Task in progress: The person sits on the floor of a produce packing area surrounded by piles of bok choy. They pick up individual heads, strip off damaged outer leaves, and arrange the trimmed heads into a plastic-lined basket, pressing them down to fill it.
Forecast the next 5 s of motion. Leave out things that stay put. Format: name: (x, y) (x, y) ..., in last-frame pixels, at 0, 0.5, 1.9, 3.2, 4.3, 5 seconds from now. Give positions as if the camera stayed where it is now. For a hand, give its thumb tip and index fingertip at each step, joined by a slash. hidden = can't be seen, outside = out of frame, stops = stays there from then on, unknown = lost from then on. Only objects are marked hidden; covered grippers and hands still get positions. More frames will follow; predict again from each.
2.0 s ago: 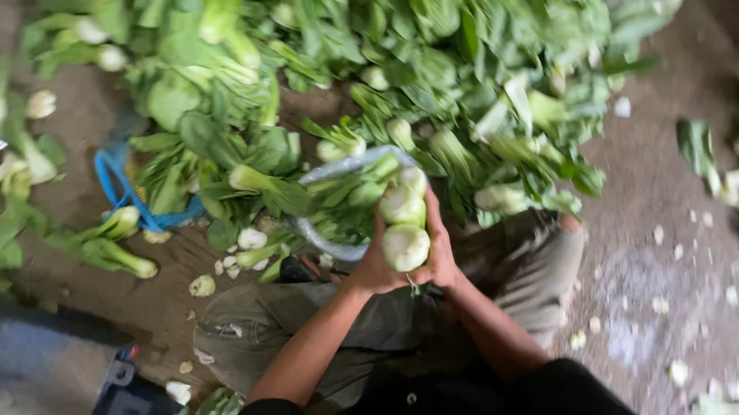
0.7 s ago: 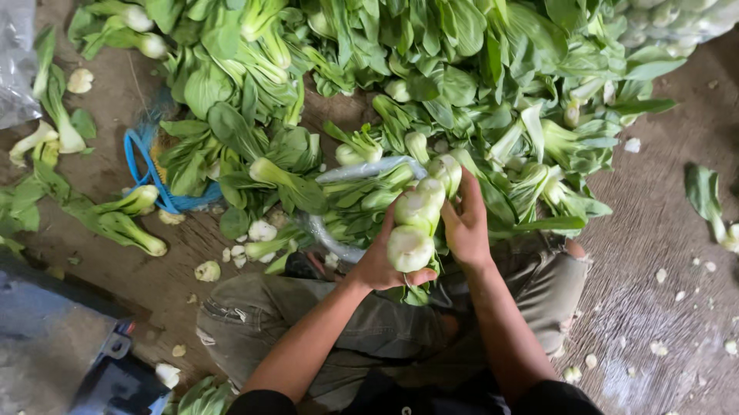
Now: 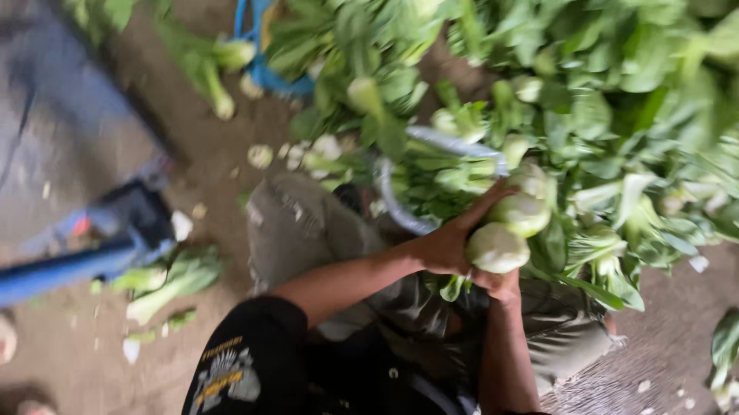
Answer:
bunch of bok choy: (512, 221) (530, 231) (422, 181) (414, 189) (423, 190) (436, 182)
clear plastic bag with rolled rim: (441, 181) (441, 181) (440, 188) (436, 195) (433, 182) (435, 180)
left hand: (494, 287)/(512, 187) (512, 234)/(518, 193) (380, 161)/(369, 163) (396, 147)/(390, 158) (400, 130)/(399, 127) (373, 169)/(363, 160)
right hand: (478, 274)/(513, 206) (481, 268)/(500, 222) (438, 224)/(450, 148) (414, 234)/(427, 166) (410, 168)/(405, 138) (390, 173)/(400, 144)

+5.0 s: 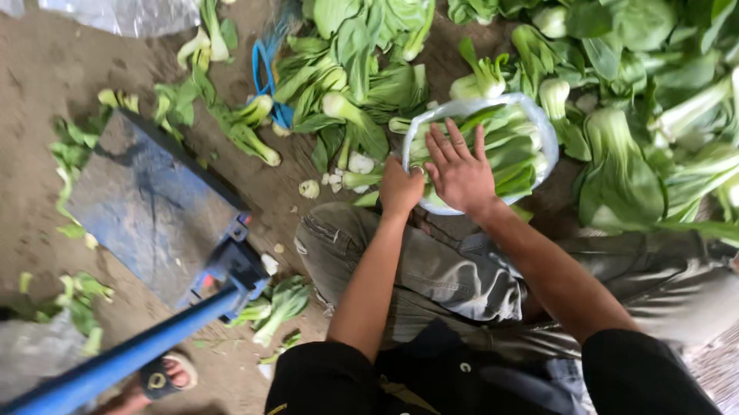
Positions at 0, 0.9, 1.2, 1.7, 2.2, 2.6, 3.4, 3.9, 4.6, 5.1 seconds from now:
large leafy handful of bok choy: hidden hidden hidden hidden hidden hidden hidden outside outside (731, 138)
left hand: (415, 164)/(404, 159) (408, 130)/(390, 130) (397, 121)/(392, 122) (494, 157)/(489, 127) (497, 165)/(488, 133) (518, 139)/(518, 108) (488, 75)/(490, 68) (469, 68)/(472, 58) (424, 66)/(413, 55) (418, 103)/(382, 79)
right hand: (429, 164)/(431, 132) (553, 112)/(555, 109) (530, 121)/(539, 127) (549, 132)/(552, 127) (640, 109)/(636, 108) (581, 79)/(581, 70) outside outside outside outside

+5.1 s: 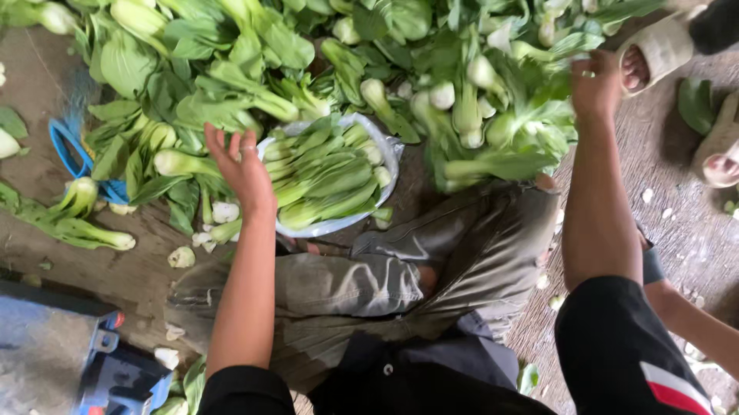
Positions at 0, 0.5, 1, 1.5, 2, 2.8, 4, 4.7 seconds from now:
bunch of bok choy: hidden hidden (415, 180) (352, 178) (364, 197) (381, 190) (394, 176) (391, 191)
left hand: (251, 135)/(207, 123) (317, 148)/(297, 123) (414, 201)/(392, 152) (360, 180)/(344, 138) (363, 218)/(363, 178) (380, 186)/(383, 157) (404, 207)/(377, 157) (410, 218)/(382, 168)
right hand: (577, 55)/(585, 46) (450, 126)/(481, 82) (433, 169)/(435, 140) (459, 144)/(462, 127) (433, 158)/(448, 136) (419, 151)/(416, 143) (414, 181)/(407, 147) (416, 203)/(407, 168)

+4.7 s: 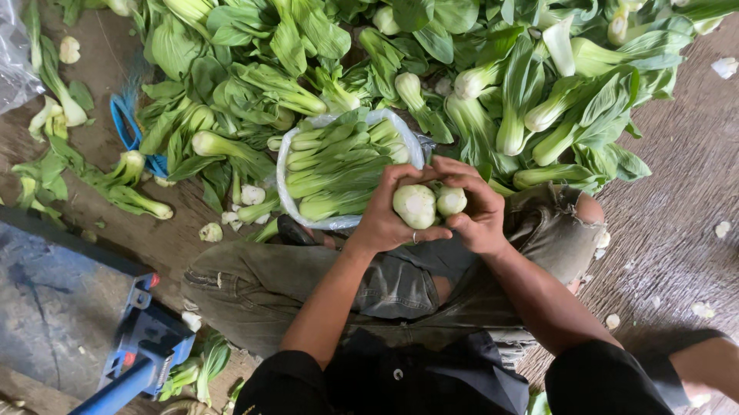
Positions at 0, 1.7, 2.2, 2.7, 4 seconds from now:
bunch of bok choy: (427, 204) (406, 92) (361, 109) (408, 102) (440, 170)
left hand: (444, 235)/(420, 179) (412, 124)/(391, 82) (385, 127)/(383, 105) (407, 143)/(399, 126) (442, 191)/(408, 161)
right hand: (452, 220)/(447, 182) (482, 131)/(465, 103) unknown

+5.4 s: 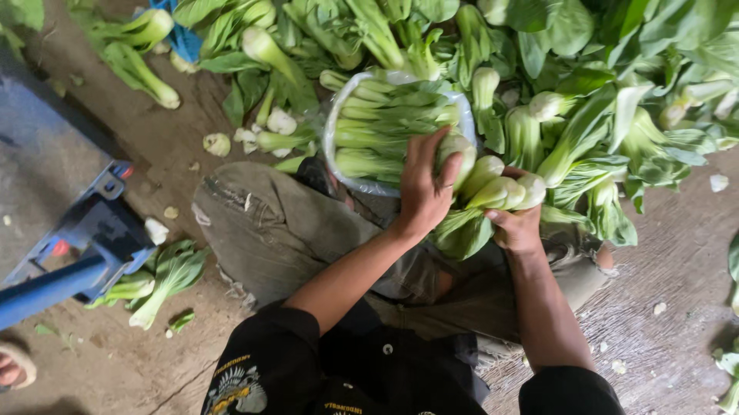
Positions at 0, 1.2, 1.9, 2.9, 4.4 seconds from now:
bunch of bok choy: (487, 184) (466, 192) (454, 204) (476, 219) (478, 207)
left hand: (456, 159)/(443, 132) (473, 224)/(433, 147) (455, 231)/(428, 154) (466, 267)/(474, 169) (477, 246)/(460, 149)
right hand: (488, 212)/(505, 169) (467, 218)/(492, 194) (451, 236)/(471, 213) (505, 193)/(501, 162) (544, 185)/(493, 142)

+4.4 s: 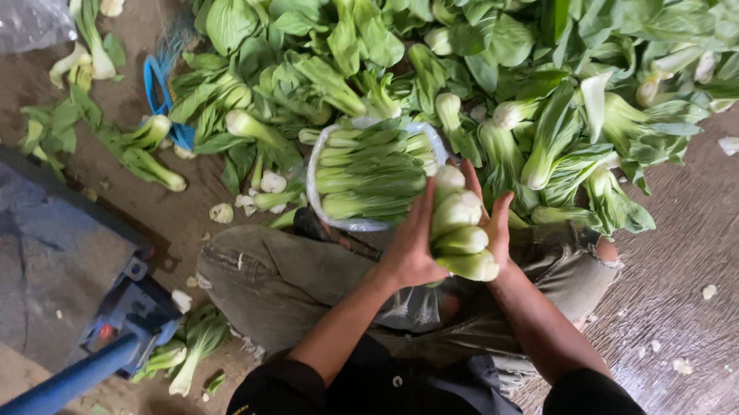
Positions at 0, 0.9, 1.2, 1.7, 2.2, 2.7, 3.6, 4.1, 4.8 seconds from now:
clear plastic bag with rolled rim: (376, 174) (362, 183) (368, 183) (366, 182) (377, 171) (370, 170) (378, 179) (380, 185) (378, 187)
bunch of bok choy: (460, 225) (420, 181) (420, 183) (415, 191) (413, 171) (419, 169) (401, 171) (396, 179) (396, 179)
left hand: (469, 263)/(426, 176) (408, 212)/(438, 152) (402, 216)/(435, 159) (394, 222)/(428, 173) (398, 197)/(423, 145) (420, 204)/(434, 156) (400, 211)/(404, 190) (355, 219)/(357, 194) (373, 211)/(387, 196)
right hand: (515, 192)/(463, 160) (438, 164)/(435, 166) (440, 160)/(445, 152) (432, 155)/(431, 154) (446, 136)/(450, 129) (439, 172)/(437, 172) (416, 206)/(424, 186) (374, 242)/(386, 212) (455, 195)/(467, 205)

